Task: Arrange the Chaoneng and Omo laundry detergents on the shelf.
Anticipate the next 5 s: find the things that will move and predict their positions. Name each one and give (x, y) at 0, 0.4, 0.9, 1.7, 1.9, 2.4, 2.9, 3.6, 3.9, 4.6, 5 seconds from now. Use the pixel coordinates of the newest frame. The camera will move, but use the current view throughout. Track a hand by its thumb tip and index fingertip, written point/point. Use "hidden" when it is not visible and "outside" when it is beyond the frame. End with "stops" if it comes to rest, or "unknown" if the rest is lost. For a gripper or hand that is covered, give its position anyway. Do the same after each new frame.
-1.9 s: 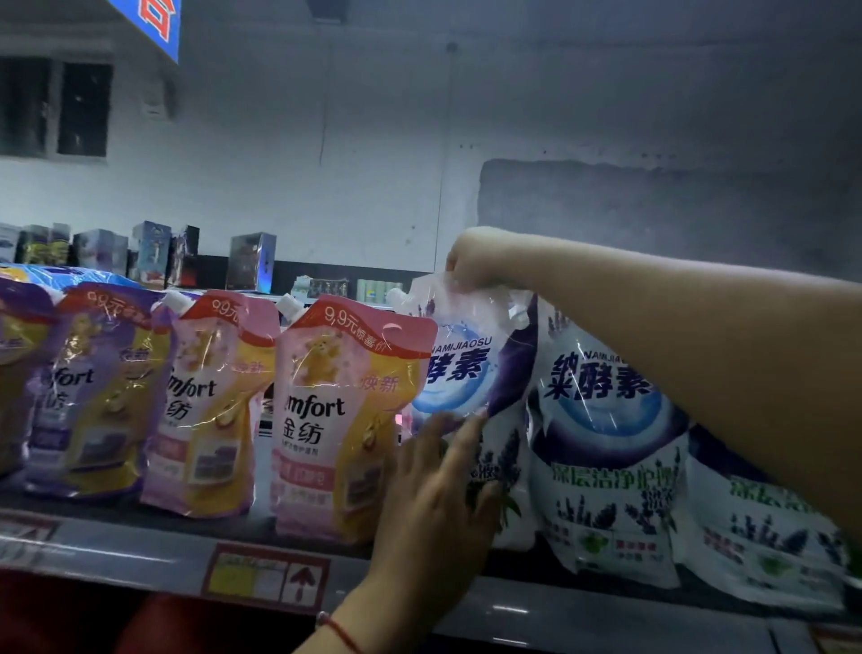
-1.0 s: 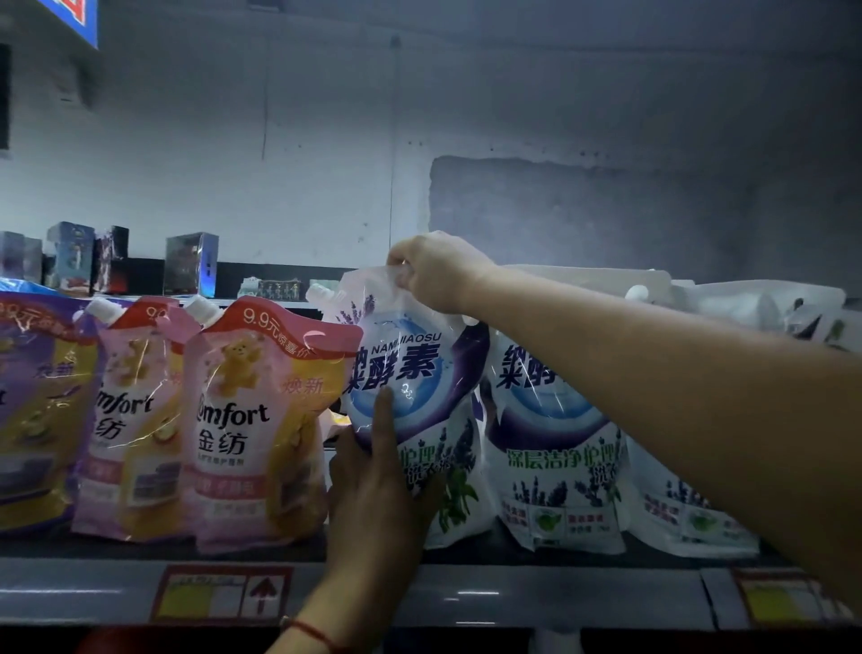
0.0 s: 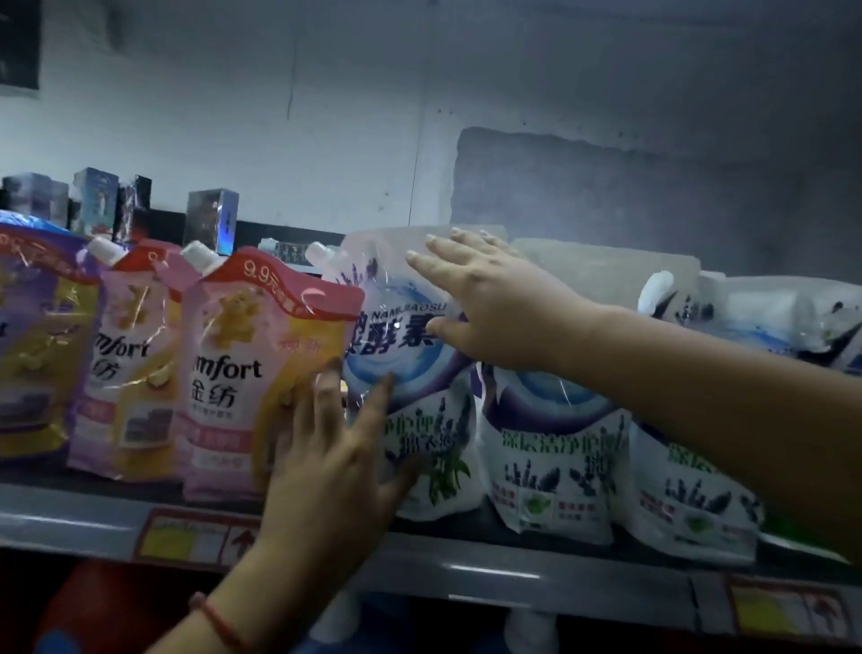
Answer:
left hand: (430, 448)/(388, 366) (596, 486)/(525, 377) outside outside outside outside outside outside outside unknown
right hand: (425, 317)/(404, 241) (628, 477)/(602, 372) outside outside outside outside outside outside outside unknown

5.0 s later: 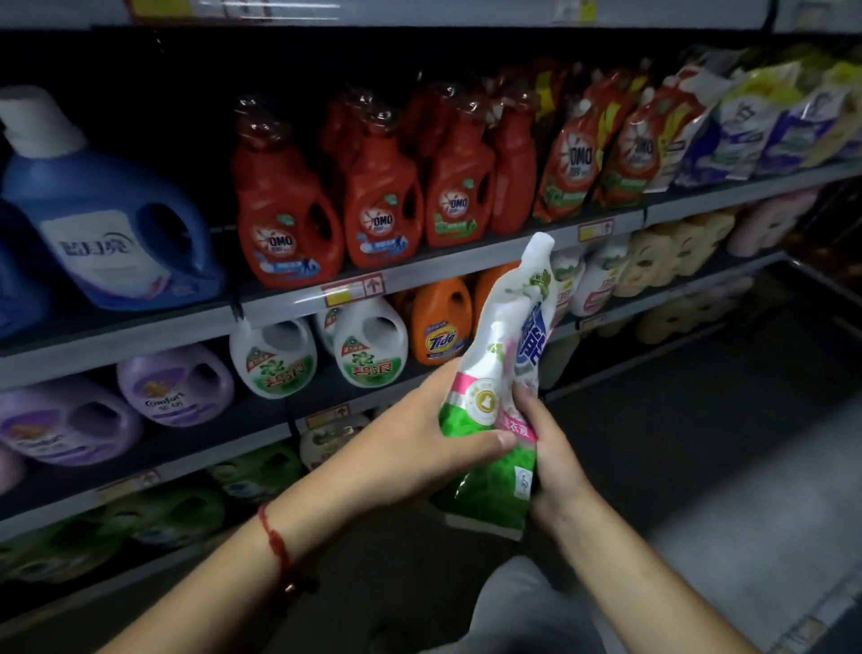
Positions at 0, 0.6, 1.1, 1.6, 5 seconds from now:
white and green Chaoneng pouch: (498, 388) (433, 329) outside outside outside
left hand: (518, 435)/(506, 354) (423, 367)/(423, 331) outside outside outside
right hand: (507, 387)/(461, 390) (438, 350)/(442, 327) outside outside outside

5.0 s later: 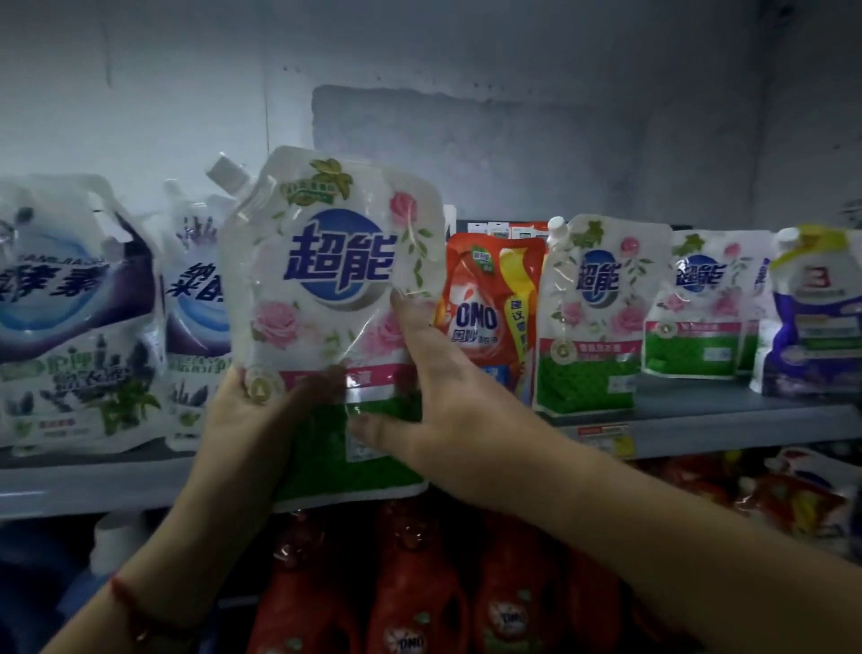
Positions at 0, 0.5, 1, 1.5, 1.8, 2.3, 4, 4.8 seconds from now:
white and green Chaoneng pouch: (337, 326) (602, 271) (715, 282) (706, 315) (695, 314) (692, 315) (708, 316) (716, 312)
red OMO detergent pouch: (404, 335) (404, 335) (404, 335) (404, 335) (404, 335) (404, 335) (404, 335) (387, 344)
left hand: (331, 381)/(320, 342) (624, 322)/(593, 288) (761, 314)/(716, 291) (721, 397)/(704, 307) (712, 396)/(727, 304) (757, 248)/(752, 203) (608, 222)/(585, 236) (430, 260)/(408, 254)
right hand: (348, 402)/(381, 279) (654, 349)/(666, 264) (761, 338)/(784, 259) (761, 304)/(766, 251) (731, 236)/(724, 227) (750, 215)/(735, 209) (687, 364)/(669, 369) (483, 242)/(468, 216)

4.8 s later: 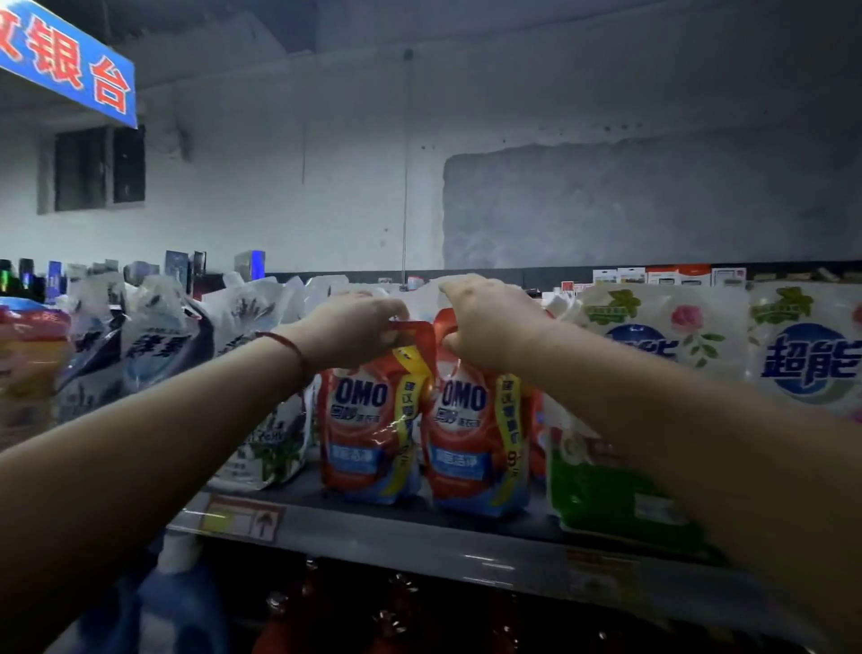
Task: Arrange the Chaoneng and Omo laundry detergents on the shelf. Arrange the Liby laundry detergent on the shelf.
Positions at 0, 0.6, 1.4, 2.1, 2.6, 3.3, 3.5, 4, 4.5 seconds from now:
red OMO detergent pouch: (373, 415) (363, 407) (341, 383) hidden hidden hidden hidden hidden hidden
red OMO detergent pouch: (477, 415) (489, 416) (493, 405) (493, 405) hidden hidden hidden hidden hidden
left hand: (412, 337)/(401, 329) (402, 319)/(384, 334) (422, 472)/(421, 403) outside outside outside outside unknown
right hand: (447, 323)/(443, 296) (467, 338)/(460, 337) (434, 483)/(447, 407) outside outside outside outside unknown

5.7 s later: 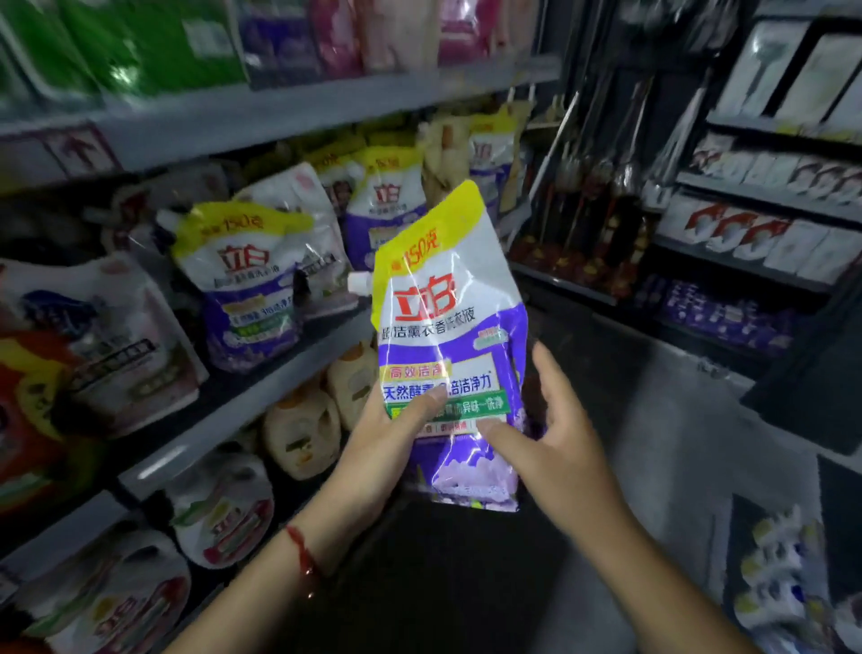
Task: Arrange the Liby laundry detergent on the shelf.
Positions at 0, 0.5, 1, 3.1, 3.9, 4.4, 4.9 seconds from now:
purple and yellow Liby pouch: (451, 351) (396, 102) outside outside outside stops
pink Liby detergent pouch: (465, 30) (465, 30) (465, 30) (465, 30) (465, 30) (465, 30) outside
left hand: (452, 392)/(439, 366) (387, 103)/(359, 45) outside outside (355, 23)/outside (475, 50)/(431, 36) (500, 69)/(474, 52)
right hand: (482, 423)/(500, 345) (417, 98)/(410, 135) outside (298, 79)/outside (400, 49)/outside (493, 50)/(484, 4) (500, 11)/(494, 20)

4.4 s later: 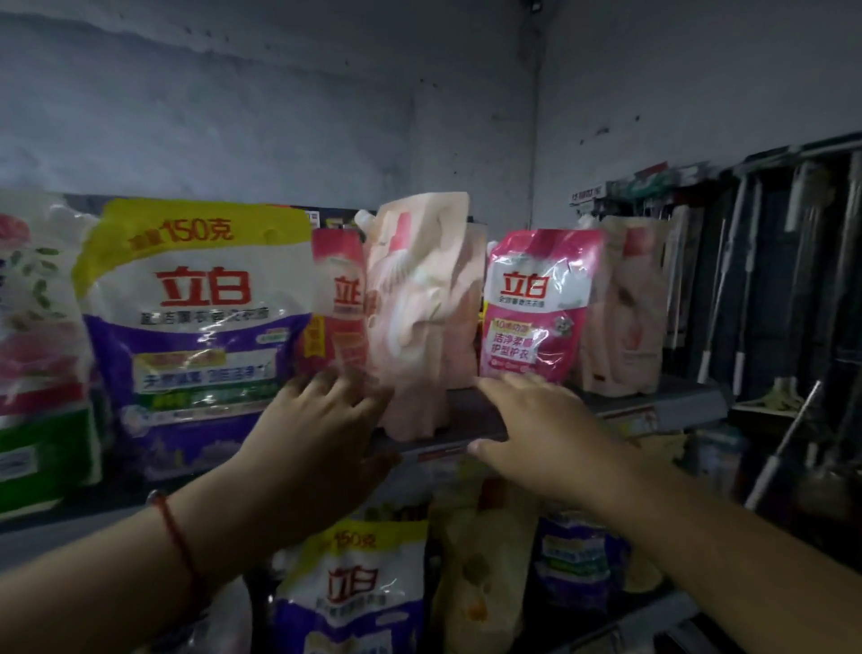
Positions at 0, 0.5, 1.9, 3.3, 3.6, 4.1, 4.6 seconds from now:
pink Liby detergent pouch: (536, 310) (551, 316) outside outside hidden hidden hidden
left hand: (396, 452)/(374, 406) (524, 433)/(494, 400) outside outside outside unknown
right hand: (461, 437)/(471, 366) (550, 346)/(552, 350) outside outside unknown

